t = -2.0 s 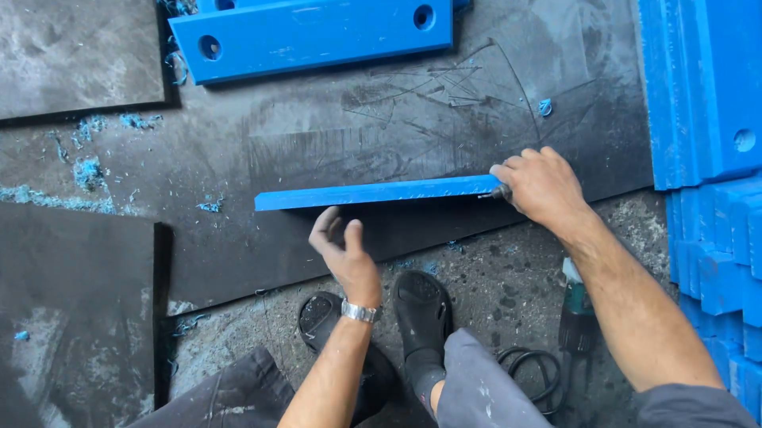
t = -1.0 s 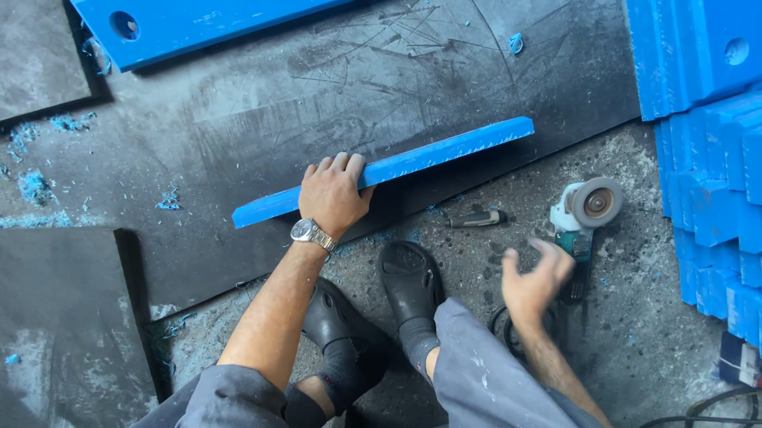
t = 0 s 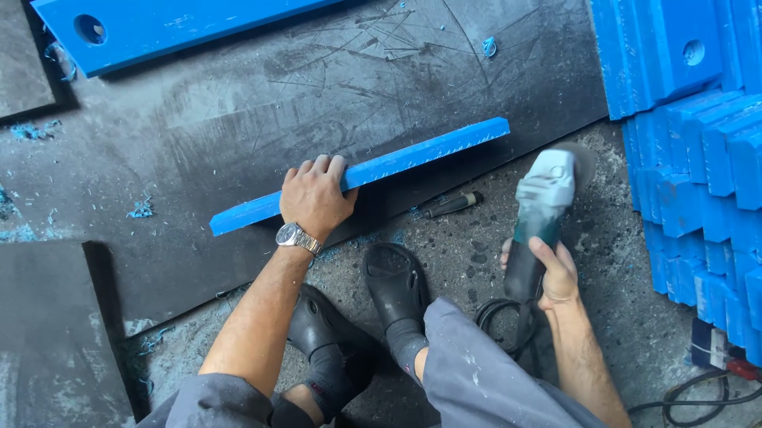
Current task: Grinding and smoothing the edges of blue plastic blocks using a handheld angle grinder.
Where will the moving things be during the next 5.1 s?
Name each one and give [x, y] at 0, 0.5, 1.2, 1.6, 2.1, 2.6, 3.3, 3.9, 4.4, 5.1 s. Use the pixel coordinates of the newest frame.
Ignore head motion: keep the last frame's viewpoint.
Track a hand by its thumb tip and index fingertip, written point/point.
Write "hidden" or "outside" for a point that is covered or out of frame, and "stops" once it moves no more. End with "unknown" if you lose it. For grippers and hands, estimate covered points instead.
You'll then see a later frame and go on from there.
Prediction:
long blue plastic block: [362, 174] [361, 173] [361, 173] [362, 173] [363, 173] [361, 176] [427, 156] [435, 146] stops
angle grinder: [539, 220] [565, 179] [534, 180] [468, 190] [495, 183] [543, 182] [530, 183] [419, 210] [401, 222] [324, 240]
left hand: [354, 186]/[339, 168] [350, 190]/[338, 167] [353, 187]/[340, 168] [349, 187]/[342, 168] [351, 186]/[343, 168] [352, 188]/[339, 171] [345, 191]/[340, 175] [320, 195]/[316, 183] [331, 199]/[322, 182] [323, 198]/[319, 181]
right hand: [535, 239]/[522, 231] [553, 204]/[551, 190] [529, 204]/[533, 193] [469, 227]/[478, 204] [495, 211]/[501, 196] [534, 203]/[534, 193] [537, 207]/[547, 188] [438, 245]/[456, 197] [430, 248]/[450, 203] [408, 249]/[427, 204]

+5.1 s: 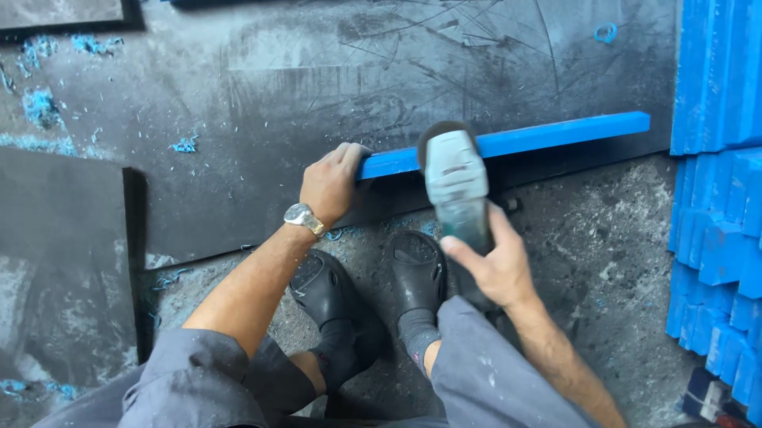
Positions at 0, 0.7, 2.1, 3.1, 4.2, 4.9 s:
long blue plastic block: [491, 145] [466, 151] [477, 161] [482, 154] stops
angle grinder: [460, 208] [392, 222] [414, 236] [489, 236] [513, 227] [675, 201]
left hand: [364, 174]/[366, 156] [342, 180]/[338, 156] [351, 187]/[348, 163] [348, 182]/[347, 158] [372, 186]/[366, 151] [362, 177]/[362, 156]
right hand: [449, 241]/[473, 200] [388, 261]/[404, 213] [404, 277]/[421, 225] [480, 259]/[487, 227] [500, 249]/[506, 219] [667, 198]/[660, 192]

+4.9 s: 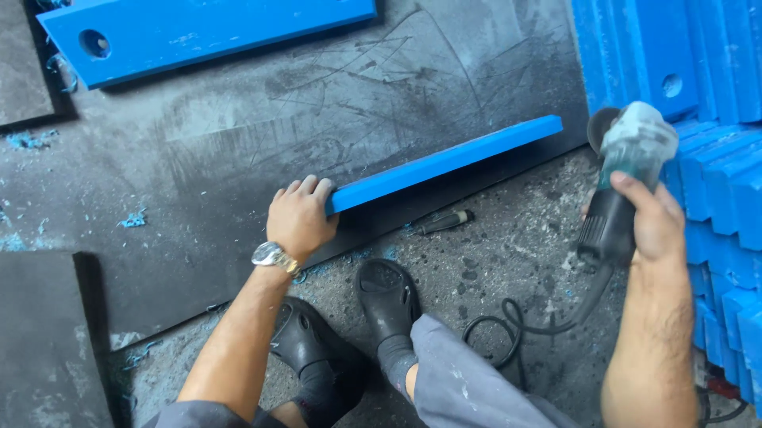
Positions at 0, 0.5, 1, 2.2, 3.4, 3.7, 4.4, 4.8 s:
long blue plastic block: [438, 165] [402, 109] [611, 188] [660, 200] [648, 197] [627, 192] [614, 193] [592, 169]
angle grinder: [625, 181] [577, 227] [678, 313] [690, 360] [627, 350] [663, 365] [684, 391] [594, 367]
left hand: [332, 211]/[328, 191] [300, 181]/[275, 157] [584, 239]/[642, 196] [617, 255]/[688, 237] [637, 267]/[686, 234] [621, 261]/[688, 233] [591, 263]/[653, 246] [590, 267]/[617, 237]
right hand: [615, 180]/[611, 175] [559, 254]/[550, 226] [642, 371]/[642, 304] [623, 401]/[674, 344] [563, 417]/[612, 351] [588, 417]/[641, 360] outside/[644, 378] outside/[583, 363]

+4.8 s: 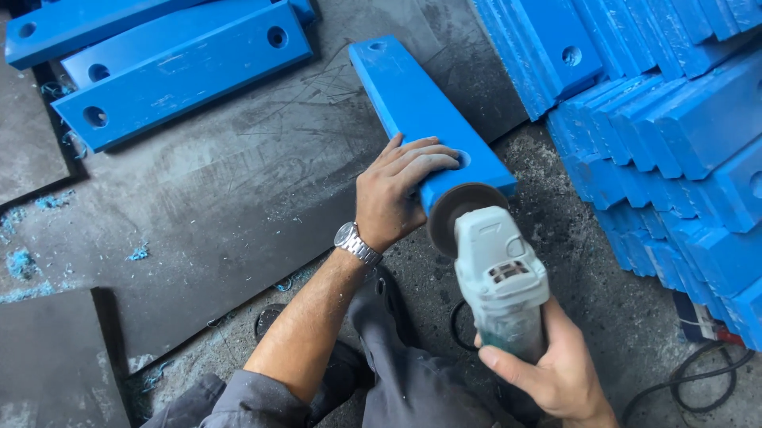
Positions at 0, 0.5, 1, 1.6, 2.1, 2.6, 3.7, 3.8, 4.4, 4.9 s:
long blue plastic block: [417, 113] [436, 100] [428, 96] [327, 76] [323, 209] [316, 204] [321, 209] [322, 210] [402, 173] [398, 170]
angle grinder: [502, 291] [551, 278] [579, 248] [547, 260] [538, 241] [467, 192] [401, 203] [446, 185] [478, 183] [402, 216]
left hand: [455, 193]/[454, 159] [463, 184]/[472, 151] [458, 182]/[455, 151] [337, 126]/[288, 58] [404, 165]/[403, 152] [269, 236]/[250, 229] [272, 243]/[261, 233] [276, 242]/[262, 234] [348, 208]/[348, 196] [302, 234]/[307, 215]
right hand: [489, 356]/[497, 292] [531, 333]/[540, 281] [564, 291]/[557, 251] [536, 284]/[530, 257] [522, 266]/[521, 243] [451, 213]/[462, 191] [388, 226]/[408, 197] [426, 201]/[445, 180] [459, 196]/[472, 180] [389, 236]/[414, 207]

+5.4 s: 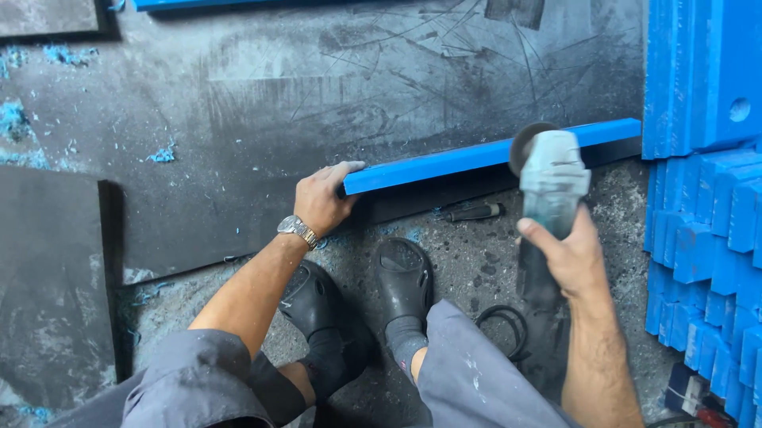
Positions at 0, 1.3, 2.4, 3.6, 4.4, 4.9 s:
long blue plastic block: [493, 155] [488, 147] [502, 139] [450, 111] [368, 124] [356, 122]
angle grinder: [549, 208] [452, 228] [488, 217] [632, 221] [477, 219] [415, 175]
left hand: [357, 190]/[361, 163] [357, 181]/[353, 155] [383, 184]/[378, 157] [344, 134]/[316, 101] [253, 205]/[232, 154] [249, 199]/[232, 160]
right hand: [521, 222]/[538, 198] [440, 254]/[456, 218] [480, 238]/[486, 207] [613, 245]/[613, 212] [457, 255]/[457, 224] [402, 215]/[417, 161]

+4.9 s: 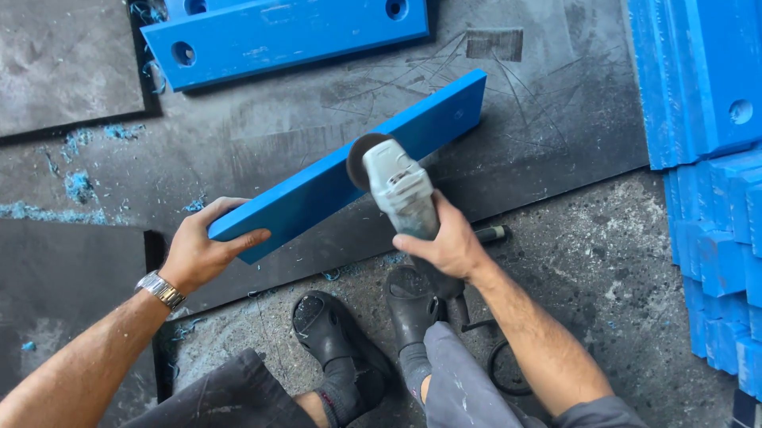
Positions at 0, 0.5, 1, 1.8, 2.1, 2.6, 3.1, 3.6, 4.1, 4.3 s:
long blue plastic block: [355, 168] [352, 160] [386, 82] [734, 318] [727, 314] [726, 312] [712, 304] [706, 301] [689, 300] [689, 304]
angle grinder: [407, 208] [545, 124] [603, 265] outside outside outside outside outside outside outside
left hand: [265, 238]/[253, 207] [260, 233]/[246, 200] [331, 97]/[261, 14] [739, 354]/outside [714, 353]/outside [709, 361]/outside [696, 358]/outside [696, 354]/outside [692, 357]/outside [678, 352]/outside
right hand: [397, 244]/[409, 196] [528, 130]/[530, 117] [584, 288]/[578, 254] outside outside outside outside outside outside outside

